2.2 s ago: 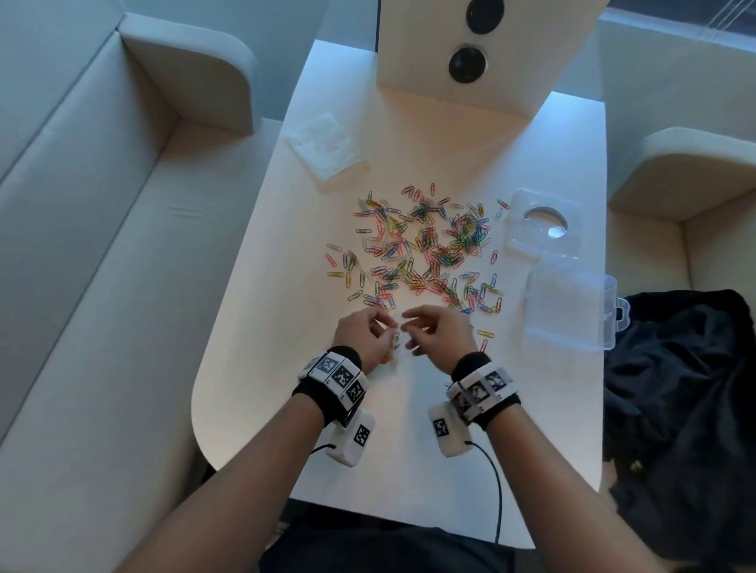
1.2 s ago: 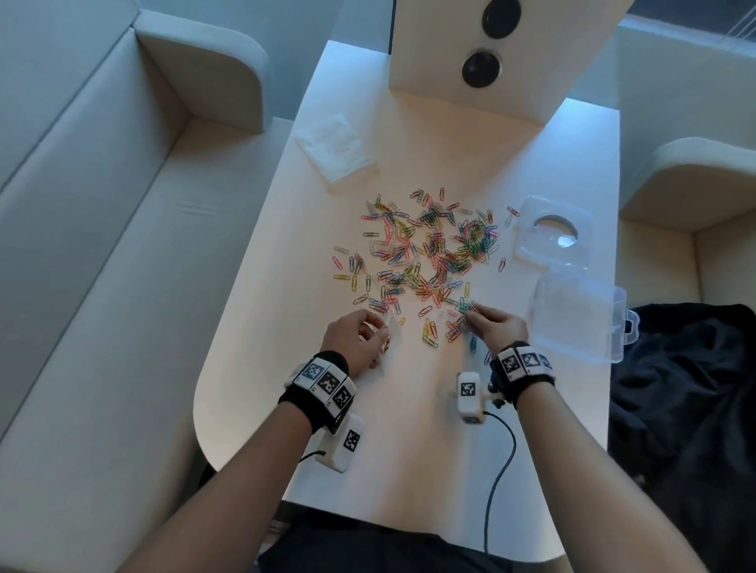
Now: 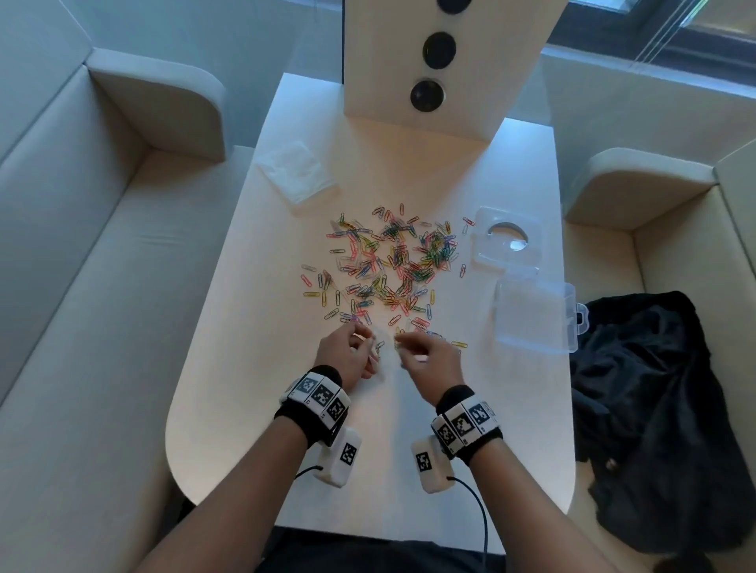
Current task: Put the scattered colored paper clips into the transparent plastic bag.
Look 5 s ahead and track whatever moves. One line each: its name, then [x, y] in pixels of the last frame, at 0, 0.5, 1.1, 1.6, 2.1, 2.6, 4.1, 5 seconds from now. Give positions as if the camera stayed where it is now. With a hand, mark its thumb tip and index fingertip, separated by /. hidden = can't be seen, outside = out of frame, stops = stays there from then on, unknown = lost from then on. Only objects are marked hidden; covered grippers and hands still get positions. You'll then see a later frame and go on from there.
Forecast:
small transparent plastic bag: [377, 352] [358, 347] [361, 348] [374, 359] [373, 356] [333, 351] [366, 358] [314, 338]
left hand: [370, 337]/[371, 339] [348, 334]/[349, 336] [358, 335]/[358, 338] [367, 337]/[369, 337] [362, 337]/[366, 336] [322, 330]/[324, 330] [361, 340]/[364, 337] [299, 322]/[302, 320]
right hand: [401, 351]/[399, 336] [407, 365]/[446, 332] [410, 330]/[412, 326] [378, 343]/[376, 342] [382, 338]/[377, 328] [394, 330]/[440, 303] [378, 344]/[368, 341] [388, 302]/[402, 278]

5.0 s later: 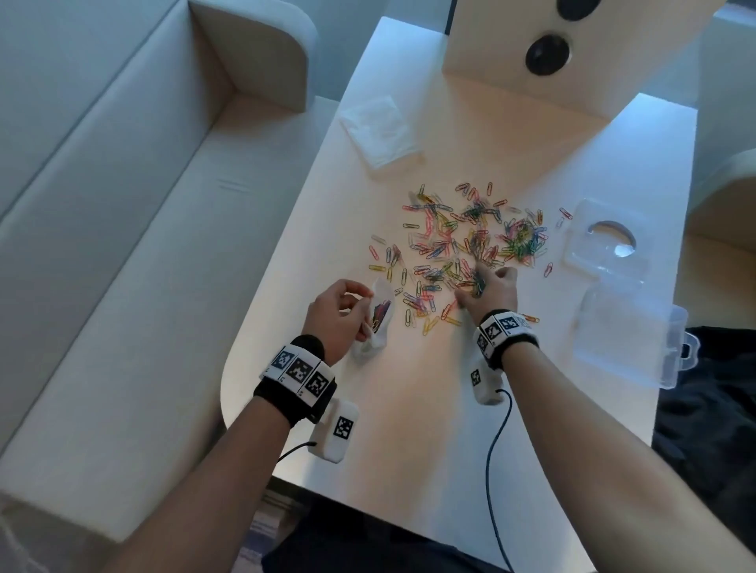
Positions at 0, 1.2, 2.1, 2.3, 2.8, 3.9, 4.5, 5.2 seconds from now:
small transparent plastic bag: [378, 319] [437, 342] [377, 338] [378, 341] [402, 340] [382, 332] [380, 326] [398, 333]
left hand: [365, 299]/[369, 298] [432, 319]/[435, 317] [365, 321]/[366, 320] [370, 319]/[371, 320] [403, 323]/[401, 325] [376, 296]/[378, 295] [378, 302]/[382, 301] [400, 306]/[400, 307]
right hand: [458, 291]/[477, 267] [444, 321]/[436, 320] [409, 294]/[439, 261] [439, 295]/[439, 288] [461, 319]/[456, 308] [433, 347]/[484, 309] [443, 302]/[439, 300] [412, 306]/[403, 310]

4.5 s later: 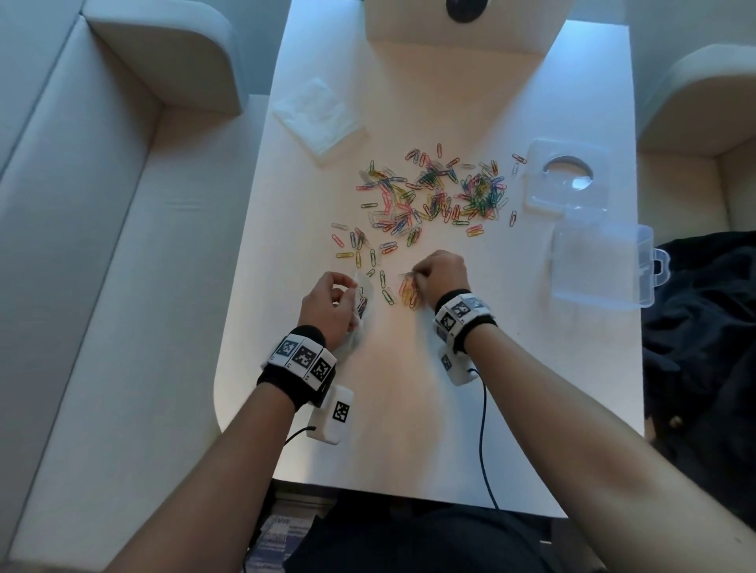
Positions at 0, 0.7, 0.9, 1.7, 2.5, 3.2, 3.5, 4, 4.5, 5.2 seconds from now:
small transparent plastic bag: [357, 312] [376, 314] [375, 316] [327, 320] [361, 318] [323, 323] [319, 323] [345, 310] [385, 306] [366, 310]
left hand: [350, 288]/[353, 286] [372, 287]/[372, 288] [369, 288]/[369, 288] [317, 287]/[321, 286] [355, 288]/[357, 287] [303, 291]/[308, 287] [303, 297]/[307, 293] [332, 292]/[336, 288] [373, 276]/[379, 273] [356, 281]/[359, 278]
right hand: [416, 273]/[413, 273] [384, 284]/[377, 290] [381, 291]/[380, 300] [374, 284]/[411, 247] [384, 279]/[378, 274] [339, 258]/[334, 221] [360, 275]/[349, 235] [409, 233]/[406, 231] [397, 275]/[393, 272] [387, 255]/[380, 254]

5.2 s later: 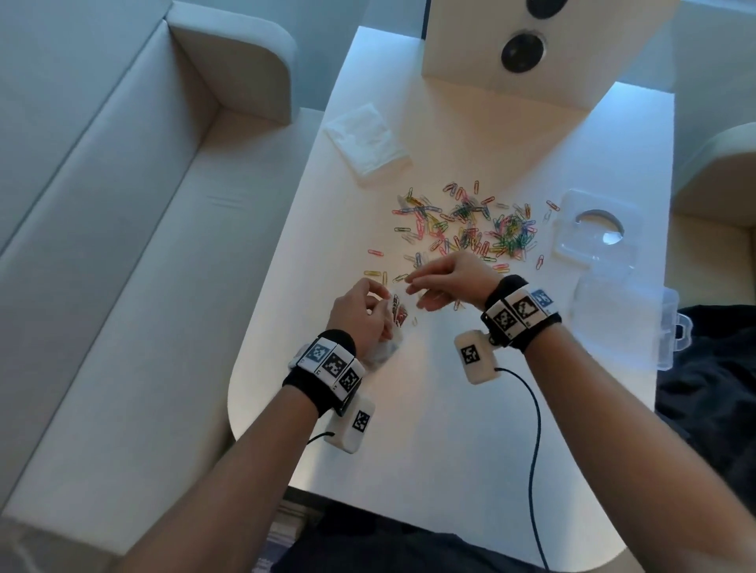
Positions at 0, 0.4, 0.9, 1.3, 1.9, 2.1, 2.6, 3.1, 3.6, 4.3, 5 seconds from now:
small transparent plastic bag: [389, 331] [372, 327] [390, 327] [410, 325] [393, 328] [393, 323] [399, 321] [412, 324] [374, 330] [374, 325] [416, 316]
left hand: [383, 301]/[386, 299] [365, 305]/[364, 302] [386, 306]/[384, 304] [406, 297]/[406, 297] [386, 300]/[386, 301] [387, 301]/[387, 302] [394, 298]/[394, 299] [405, 300]/[407, 300] [362, 299]/[364, 298] [365, 297]/[367, 296] [411, 288]/[413, 286]
right hand: [417, 282]/[410, 280] [417, 302]/[434, 276] [464, 293]/[459, 288] [429, 301]/[425, 292] [439, 327]/[489, 299] [424, 285]/[460, 260] [453, 277]/[457, 275] [419, 301]/[416, 304] [410, 327]/[450, 291] [432, 258]/[432, 255] [423, 297]/[422, 292]

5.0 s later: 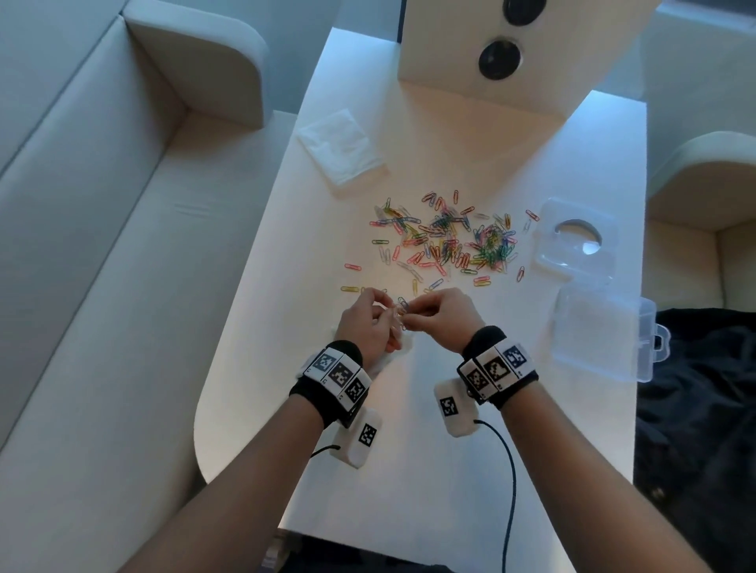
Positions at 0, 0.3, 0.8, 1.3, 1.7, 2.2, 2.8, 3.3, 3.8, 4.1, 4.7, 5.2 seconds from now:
small transparent plastic bag: [396, 338] [416, 329] [414, 317] [414, 321] [432, 328] [437, 329] [426, 322] [428, 333] [437, 341] [441, 344] [410, 339] [417, 341]
colored paper clips: [446, 240] [446, 240] [436, 238] [443, 247] [443, 247] [440, 243] [431, 243] [432, 251] [437, 252] [435, 251] [427, 246] [426, 250]
left hand: [389, 308]/[392, 306] [409, 300]/[412, 299] [406, 293]/[408, 292] [408, 298]/[412, 297] [422, 306]/[426, 303] [425, 309]/[431, 307] [412, 302]/[414, 299] [417, 318]/[420, 316] [429, 320]/[433, 318] [433, 322]/[437, 319] [395, 318]/[396, 315] [408, 329]/[408, 319]
right hand: [403, 317]/[402, 311] [437, 304]/[417, 303] [489, 250]/[477, 227] [485, 269]/[483, 265] [446, 304]/[442, 298] [459, 306]/[447, 307] [445, 259]/[464, 227] [464, 275]/[462, 271] [455, 315]/[447, 307] [451, 325]/[445, 324] [437, 302]/[457, 268] [471, 300]/[474, 293]

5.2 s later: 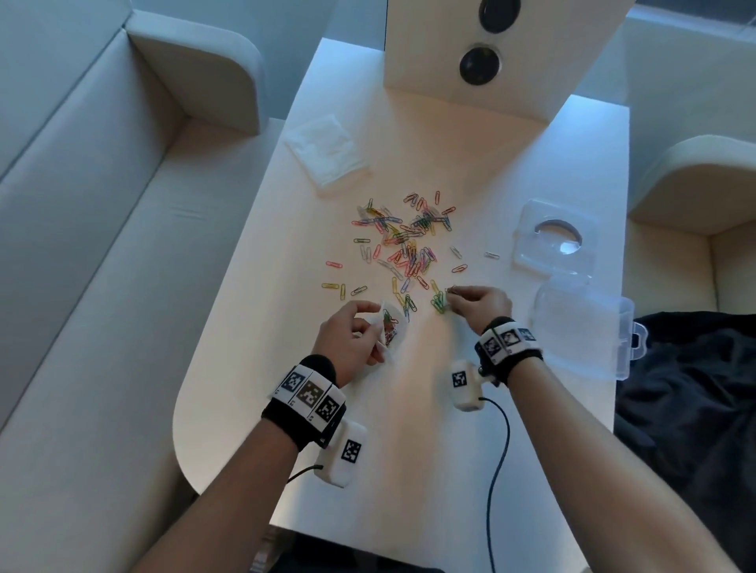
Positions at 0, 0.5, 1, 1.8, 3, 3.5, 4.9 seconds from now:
small transparent plastic bag: [387, 333] [399, 343] [384, 335] [354, 328] [361, 314] [369, 311] [351, 331]
colored paper clips: [404, 247] [404, 242] [404, 242] [396, 235] [394, 236] [390, 240] [381, 239]
left hand: [379, 321]/[380, 312] [391, 322]/[395, 325] [372, 315]/[376, 317] [344, 309]/[347, 310] [355, 284]/[357, 284] [363, 286]/[366, 286] [349, 292]/[352, 291]
right hand: [448, 296]/[451, 290] [413, 330]/[400, 337] [451, 317]/[479, 293] [419, 267]/[416, 264] [423, 203]/[434, 180] [420, 238]/[417, 238] [379, 299]/[358, 296]

